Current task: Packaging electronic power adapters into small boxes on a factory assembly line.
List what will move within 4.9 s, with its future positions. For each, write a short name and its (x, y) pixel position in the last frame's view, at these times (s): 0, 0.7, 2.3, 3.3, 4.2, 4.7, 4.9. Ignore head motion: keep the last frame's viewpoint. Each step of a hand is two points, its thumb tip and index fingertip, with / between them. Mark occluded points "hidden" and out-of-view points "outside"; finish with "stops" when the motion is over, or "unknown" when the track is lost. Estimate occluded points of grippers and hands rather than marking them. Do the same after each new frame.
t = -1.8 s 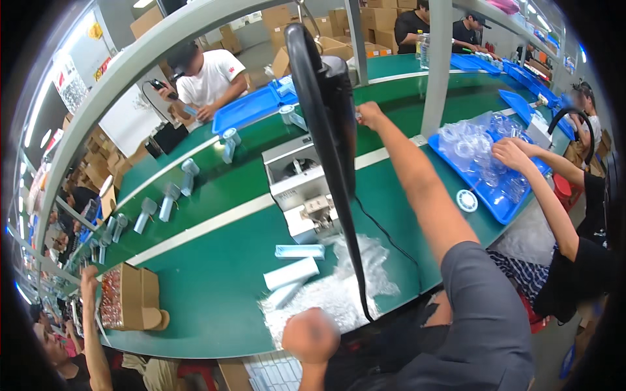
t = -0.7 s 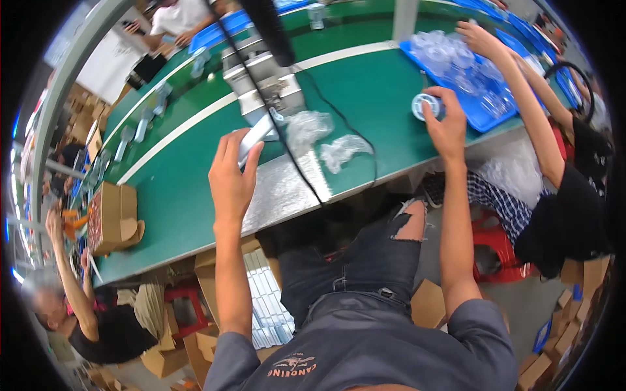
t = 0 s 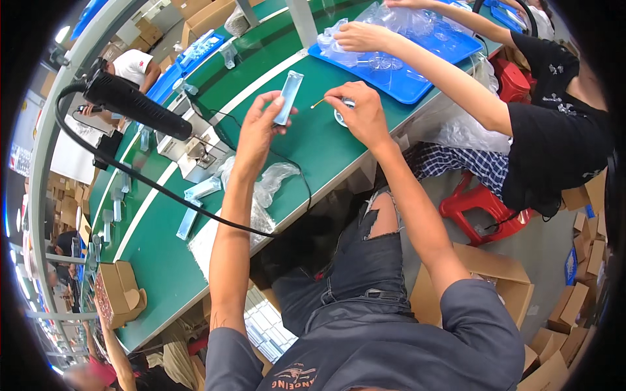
round light blue fan head: (343, 113) (359, 122) (366, 103) (272, 25) (218, 45) stops
light blue fan handle: (288, 98) (328, 100) (383, 77) (280, 37) (216, 57) stops
crumpled clear plastic bags: (266, 184) (266, 184) (266, 184) (266, 184) (259, 166) (252, 170) (251, 173)
left hand: (280, 96)/(290, 94) (321, 96)/(319, 99) (378, 115)/(362, 94) (229, 237)/(230, 240) (265, 180)/(244, 156) (252, 175)/(255, 161) (246, 174)/(253, 159)
right hand: (328, 101)/(329, 93) (351, 106)/(350, 102) (395, 116)/(390, 109) (276, 28)/(279, 34) (268, 168)/(256, 162) (261, 168)/(241, 170) (259, 173)/(247, 171)

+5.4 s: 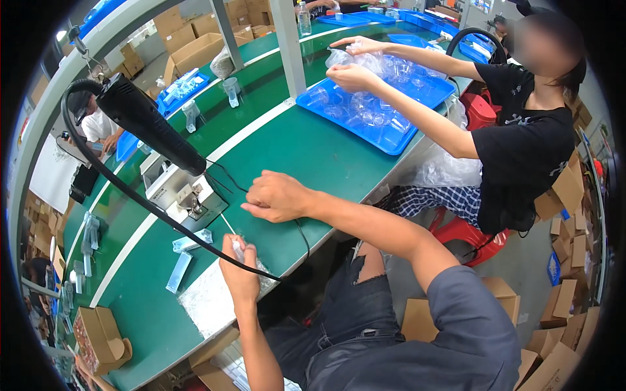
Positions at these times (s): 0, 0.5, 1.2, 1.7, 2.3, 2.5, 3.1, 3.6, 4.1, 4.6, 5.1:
crumpled clear plastic bags: (240, 251) (231, 248) (237, 248) (241, 228) (246, 224) (247, 224) (245, 225) (247, 216) (248, 205) (248, 192) (250, 179)
left hand: (245, 244)/(244, 244) (235, 243)/(240, 241) (245, 245)/(223, 220) (249, 241)/(232, 222) (256, 242)/(243, 224) (257, 242)/(245, 224) (256, 243)/(245, 226) (257, 242)/(257, 237) stops
right hand: (246, 208)/(261, 205) (247, 221)/(244, 213) (257, 253)/(235, 248) (254, 232)/(240, 225) (256, 228)/(242, 220) (259, 226)/(244, 220) (256, 224)/(239, 221) (257, 232)/(256, 227) (250, 224)/(246, 219) (244, 204)/(236, 199) (259, 183)/(239, 176)

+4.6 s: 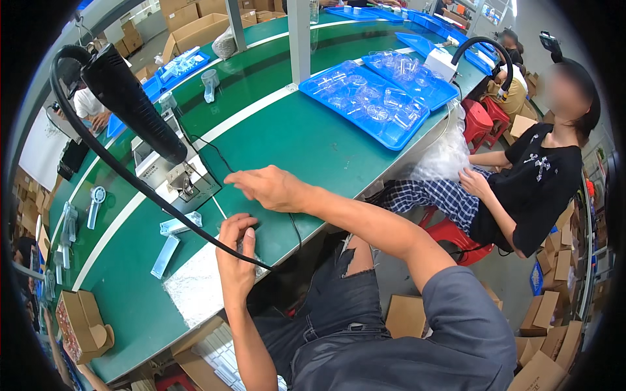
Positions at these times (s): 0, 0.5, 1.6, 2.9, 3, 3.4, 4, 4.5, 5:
crumpled clear plastic bags: (247, 176) (250, 162) (253, 147) (263, 153) (265, 161) (263, 140) (254, 166) (248, 160) (239, 145)
left hand: (251, 231)/(254, 222) (251, 230)/(253, 222) (258, 154)/(249, 131) (247, 146)/(257, 151) (263, 146)/(268, 155) (270, 155)/(264, 162) (251, 148)/(255, 160) (256, 152)/(258, 158) (262, 151)/(261, 155)
right hand: (239, 188)/(231, 182) (256, 167)/(236, 159) (256, 126)/(240, 138) (268, 137)/(273, 143) (269, 142)/(274, 147) (285, 104)/(286, 113) (260, 159)/(265, 157) (276, 144)/(265, 144) (271, 146)/(273, 138)

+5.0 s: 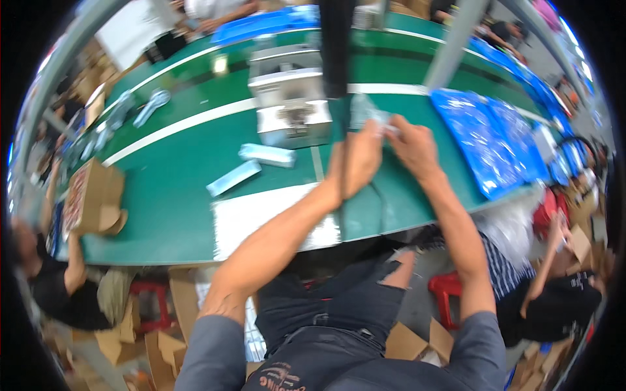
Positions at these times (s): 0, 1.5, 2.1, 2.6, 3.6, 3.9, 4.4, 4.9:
light blue fan handle: (234, 178) (234, 178) (234, 178) (241, 174) (191, 187) (184, 194) stops
light blue fan handle: (267, 155) (267, 155) (267, 155) (267, 155) (196, 169) (190, 170) stops
crumpled clear plastic bags: (368, 114) (381, 125) (341, 131) stops
left hand: (379, 131)/(374, 134) (404, 212)/(378, 204) (403, 180)/(380, 182) (245, 176)/(239, 161) (193, 183)/(185, 171) (208, 233)/(203, 241) (263, 223)/(258, 200) (198, 203)/(195, 192)
right hand: (384, 131)/(390, 125) (380, 113)/(390, 112) (382, 102)/(375, 100) (378, 104)/(370, 104) (384, 105)/(375, 105) (389, 107)/(379, 106) (413, 106)/(405, 97) (472, 138)/(480, 141)

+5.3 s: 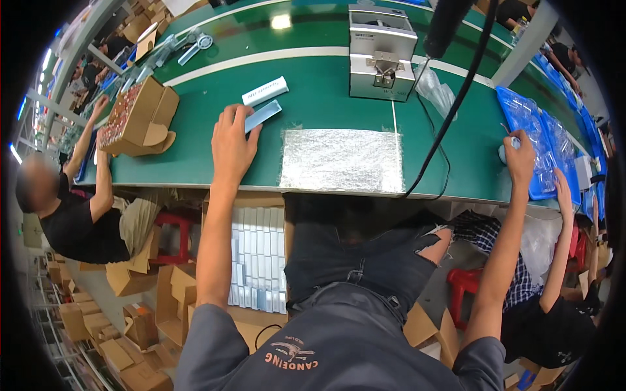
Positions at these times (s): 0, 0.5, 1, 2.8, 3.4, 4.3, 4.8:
light blue fan handle: (260, 116) (338, 117) (334, 121) (383, 135) (383, 123) (456, 213) (461, 94)
round light blue fan head: (510, 150) (408, 203) (383, 177) (372, 160) (372, 154) (420, 214) (446, 70)
left hand: (257, 123)/(251, 107) (335, 112)/(349, 114) (328, 116)/(346, 118) (387, 180)/(374, 136) (388, 165)/(371, 139) (427, 219)/(431, 203) (284, 121)/(272, 90)
right hand: (507, 135)/(513, 136) (404, 191)/(412, 184) (368, 163)/(378, 157) (382, 153)/(379, 117) (391, 167)/(393, 148) (483, 205)/(474, 192) (499, 41)/(498, 50)

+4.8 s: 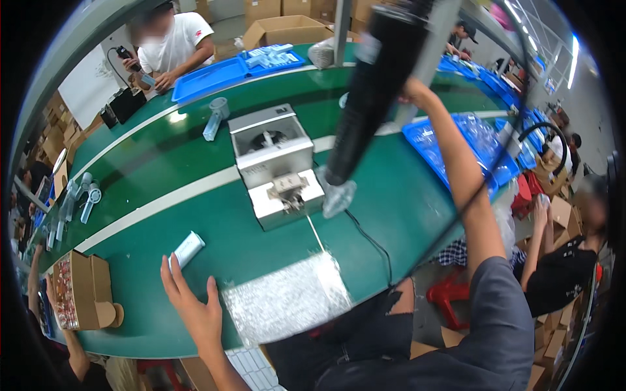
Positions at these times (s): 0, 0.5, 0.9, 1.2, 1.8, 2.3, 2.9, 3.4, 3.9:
light blue fan handle: (380, 180) (343, 95) stops
light blue fan handle: (187, 250) (187, 250) (201, 221) (219, 185) (189, 188) (177, 190) (173, 197) (178, 197) (173, 192)
round light blue fan head: (354, 179) (336, 80) stops
round light blue fan head: hidden hidden hidden hidden (562, 218) (562, 218) (562, 218) (562, 218) (439, 195)
left hand: (216, 278)/(192, 254) (213, 267)/(191, 249) (199, 228)/(193, 218) (204, 189)/(224, 179) (164, 195)/(178, 170) (171, 189)/(182, 181) (170, 193)/(179, 187) (174, 194)/(182, 187) (171, 190)/(177, 180)
right hand: (396, 77)/(397, 87) (348, 100)/(347, 95) (406, 213)/(398, 211) (402, 220)/(396, 221) (394, 224)/(390, 223) (391, 228)/(388, 225) (385, 255)/(384, 251) (400, 252)/(396, 248) (437, 194)/(454, 178)

